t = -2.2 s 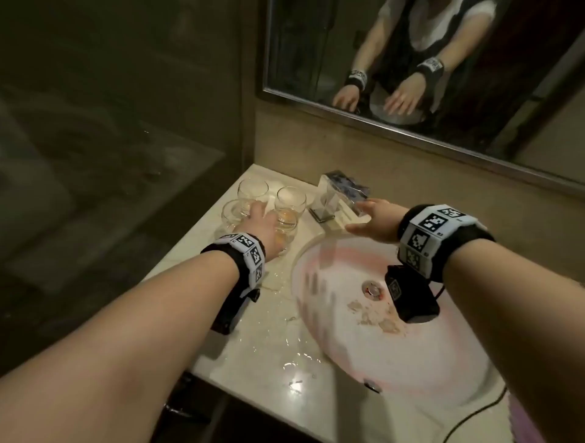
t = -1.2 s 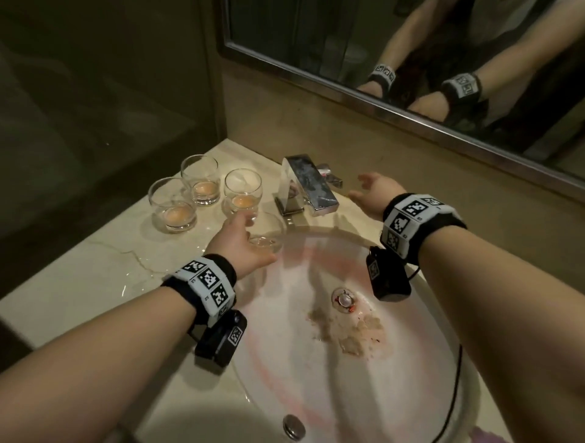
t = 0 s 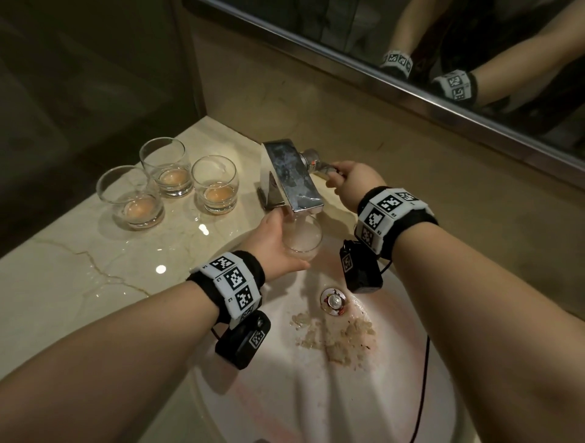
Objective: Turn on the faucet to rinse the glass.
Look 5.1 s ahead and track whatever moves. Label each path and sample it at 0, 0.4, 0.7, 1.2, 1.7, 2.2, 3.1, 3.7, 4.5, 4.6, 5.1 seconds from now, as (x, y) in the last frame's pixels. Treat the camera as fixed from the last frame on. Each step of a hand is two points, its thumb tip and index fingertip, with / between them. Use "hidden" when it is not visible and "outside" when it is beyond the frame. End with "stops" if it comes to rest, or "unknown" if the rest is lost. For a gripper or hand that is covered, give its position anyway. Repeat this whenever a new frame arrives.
clear drinking glass: (302, 233) (300, 233) (297, 236) (303, 262) (320, 258) (308, 246) (300, 247) (319, 257) (301, 245) stops
left hand: (314, 263)/(291, 211) (311, 260)/(286, 208) (312, 262)/(284, 212) (316, 276)/(299, 253) (296, 273)/(277, 249) (288, 269)/(275, 240) (287, 257)/(277, 229) (293, 257)/(283, 232) (284, 254)/(277, 228) stops
right hand: (328, 171)/(327, 168) (330, 170)/(329, 174) (325, 214)/(342, 165) (298, 298)/(306, 252) (333, 291)/(337, 238) (299, 271)/(326, 227) (291, 273)/(314, 225) (340, 274)/(331, 224) (300, 272)/(319, 225) (298, 270)/(318, 223) (295, 273)/(315, 224)

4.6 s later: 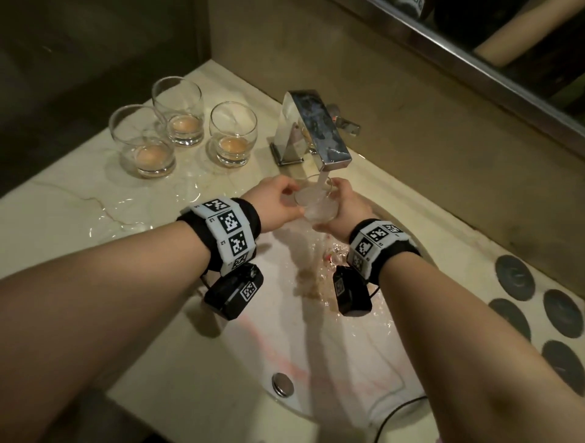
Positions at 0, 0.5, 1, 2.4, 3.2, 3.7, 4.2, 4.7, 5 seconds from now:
clear drinking glass: (316, 200) (316, 202) (326, 219) (306, 198) (311, 196) (309, 194) (309, 191) (309, 194) (309, 196)
left hand: (306, 207)/(297, 184) (301, 207)/(296, 185) (295, 218)/(295, 201) (305, 197)/(306, 196) (313, 199)/(313, 193) (312, 198)/(310, 189) (308, 199)/(307, 188) (307, 199)/(306, 187) (312, 200)/(314, 189)
right hand: (312, 226)/(332, 182) (309, 228)/(328, 183) (336, 243)/(338, 185) (319, 184)/(322, 178) (330, 174)/(323, 186) (326, 175)/(319, 189) (321, 181)/(318, 179) (317, 195)/(322, 174) (330, 172)/(322, 188)

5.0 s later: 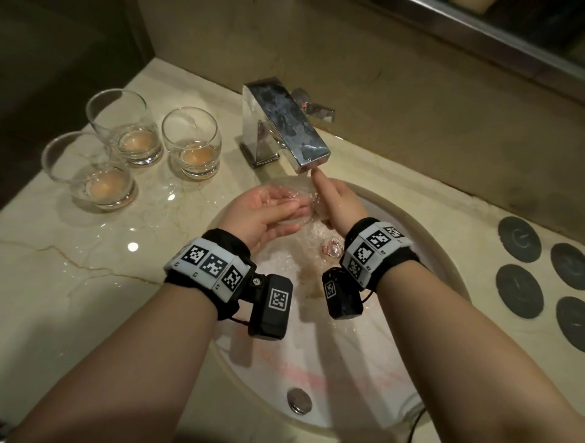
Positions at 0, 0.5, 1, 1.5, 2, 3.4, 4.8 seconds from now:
left hand: (296, 203)/(295, 191) (292, 207)/(287, 196) (291, 205)/(288, 191) (293, 201)/(291, 188) (288, 200)/(286, 189) (276, 204)/(280, 192) (289, 210)/(285, 196)
right hand: (310, 168)/(305, 184) (304, 174)/(296, 191) (302, 175)/(297, 191) (309, 174)/(301, 187) (294, 201)/(303, 181) (284, 208)/(298, 182) (303, 221)/(310, 182)

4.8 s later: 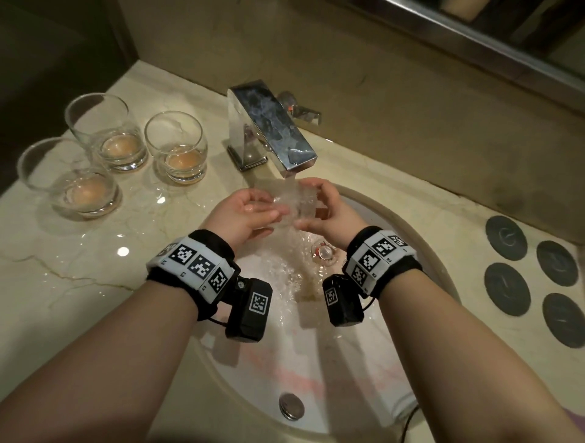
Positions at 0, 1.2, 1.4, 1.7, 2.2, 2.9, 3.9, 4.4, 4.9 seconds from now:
left hand: (278, 214)/(273, 200) (279, 203)/(276, 192) (277, 204)/(273, 191) (276, 202)/(273, 190) (272, 201)/(270, 190) (256, 200)/(264, 214) (272, 203)/(267, 194) (273, 200)/(270, 192) (277, 201)/(271, 191)
right hand: (292, 224)/(299, 185) (294, 185)/(295, 186) (287, 197)/(294, 181) (286, 186)/(292, 187) (280, 193)/(287, 186) (270, 216)/(293, 169) (284, 184)/(286, 197) (283, 191)/(287, 187) (290, 186)/(296, 182)

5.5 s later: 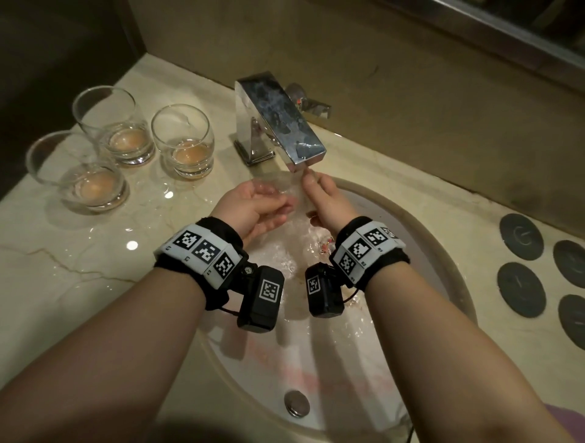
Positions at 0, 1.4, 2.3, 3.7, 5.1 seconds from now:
clear drinking glass: (283, 194) (296, 197) (314, 207) (290, 199) (290, 199)
left hand: (286, 197)/(278, 187) (280, 197)/(273, 174) (288, 207)/(281, 183) (256, 215)/(252, 197) (269, 210)/(264, 191)
right hand: (297, 174)/(301, 177) (281, 226)/(301, 187) (326, 232)/(334, 185) (284, 225)/(305, 184) (282, 227)/(307, 180)

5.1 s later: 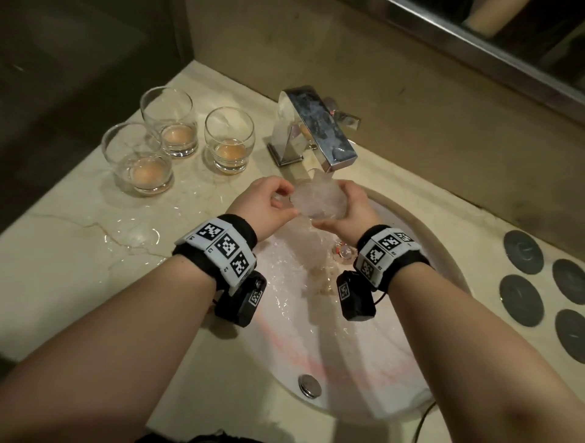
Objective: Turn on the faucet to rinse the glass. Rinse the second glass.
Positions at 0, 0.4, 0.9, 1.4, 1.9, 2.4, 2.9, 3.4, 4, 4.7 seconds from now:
clear drinking glass: (317, 198) (310, 190) (321, 195) (343, 214) (230, 206) (115, 217) (119, 201) (98, 198) (72, 193) (72, 193)
clear drinking glass: (138, 159) (138, 159) (138, 159) (138, 159) (138, 159) (138, 159) (138, 159) (148, 155) (234, 179) (312, 201)
left hand: (300, 206)/(295, 189) (277, 190)/(288, 202) (296, 203)/(299, 213) (318, 232)/(326, 245) (186, 228)/(171, 243) (76, 251)/(90, 247) (88, 228)/(102, 230) (135, 179)/(125, 138) (162, 157)/(153, 154) (304, 215)/(311, 197)
right hand: (307, 223)/(331, 183) (301, 204)/(323, 169) (317, 217)/(330, 168) (355, 254)/(339, 193) (239, 261)/(243, 194) (273, 231)/(279, 214) (256, 212)/(252, 205) (249, 211)/(246, 205) (290, 226)/(285, 223) (285, 223)/(319, 179)

